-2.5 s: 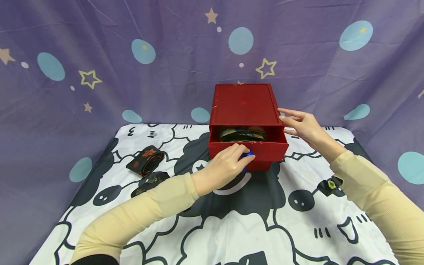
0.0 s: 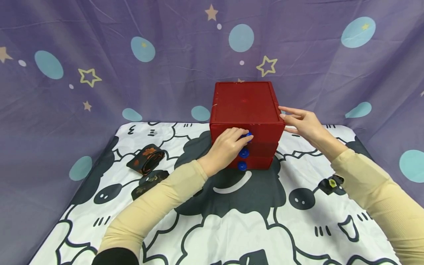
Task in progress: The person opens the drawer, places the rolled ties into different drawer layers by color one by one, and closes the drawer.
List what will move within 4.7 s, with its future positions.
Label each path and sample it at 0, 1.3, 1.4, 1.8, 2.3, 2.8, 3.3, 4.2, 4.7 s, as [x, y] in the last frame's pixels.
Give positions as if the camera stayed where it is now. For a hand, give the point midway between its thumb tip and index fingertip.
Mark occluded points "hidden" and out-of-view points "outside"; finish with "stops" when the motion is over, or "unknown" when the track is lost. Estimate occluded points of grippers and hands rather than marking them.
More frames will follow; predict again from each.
left hand: [245, 139] [245, 152] [245, 153] stops

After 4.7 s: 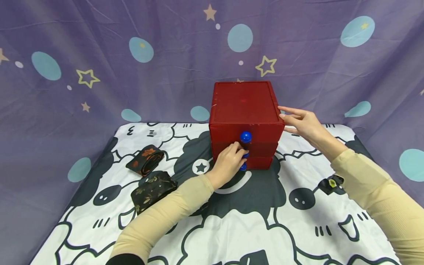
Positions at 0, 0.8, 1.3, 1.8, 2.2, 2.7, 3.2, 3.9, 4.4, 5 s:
red drawer with blue knob: [249, 150] [248, 152] [247, 153] [246, 154] [245, 156] [245, 158] [245, 160] [246, 163] [246, 166] [246, 168]
left hand: [242, 155] [242, 158] [243, 161] [243, 164] [243, 167] [245, 172] [244, 178] [245, 184] [246, 190] [246, 195]

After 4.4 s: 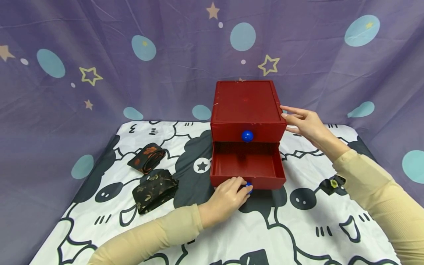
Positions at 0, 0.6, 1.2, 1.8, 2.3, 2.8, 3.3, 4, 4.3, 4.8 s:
left hand: [247, 189] [246, 194] [248, 197] [247, 198] [238, 201] [224, 203] [208, 205] [185, 195] [177, 187] [165, 176]

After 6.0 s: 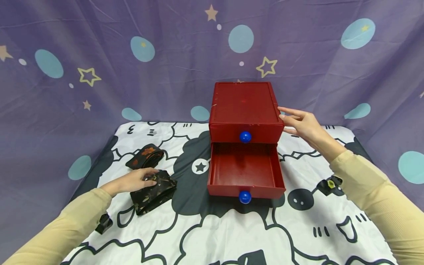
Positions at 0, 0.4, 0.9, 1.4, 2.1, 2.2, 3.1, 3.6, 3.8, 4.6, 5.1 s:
rolled black tie with gold flowers: [154, 192] [154, 192] [153, 193] [154, 193] [155, 194] [156, 194] [159, 193] [163, 189] [165, 187] [176, 177] [185, 171]
left hand: [153, 177] [152, 179] [153, 181] [153, 181] [156, 185] [156, 186] [157, 185] [161, 181] [163, 179] [173, 169] [181, 161]

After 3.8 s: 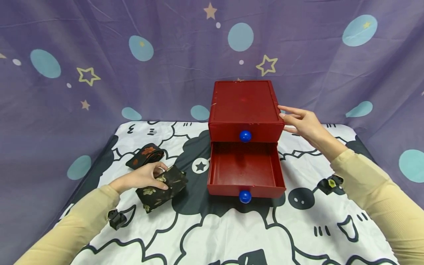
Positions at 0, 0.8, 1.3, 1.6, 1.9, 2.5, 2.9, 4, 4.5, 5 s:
rolled black tie with gold flowers: [162, 188] [171, 180] [180, 174] [189, 170] [197, 165] [214, 160] [223, 160] [235, 166] [240, 165] [243, 165]
left hand: [163, 179] [172, 169] [181, 161] [188, 154] [195, 150] [214, 149] [221, 151] [230, 155] [233, 154] [234, 153]

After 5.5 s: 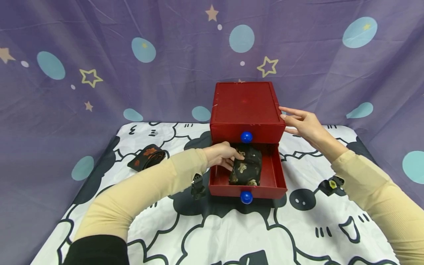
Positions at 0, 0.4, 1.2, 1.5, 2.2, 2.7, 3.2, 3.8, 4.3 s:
left hand: [233, 155] [234, 157] [234, 157] [232, 155] [232, 156] [236, 166] [241, 181] [247, 196] [251, 207]

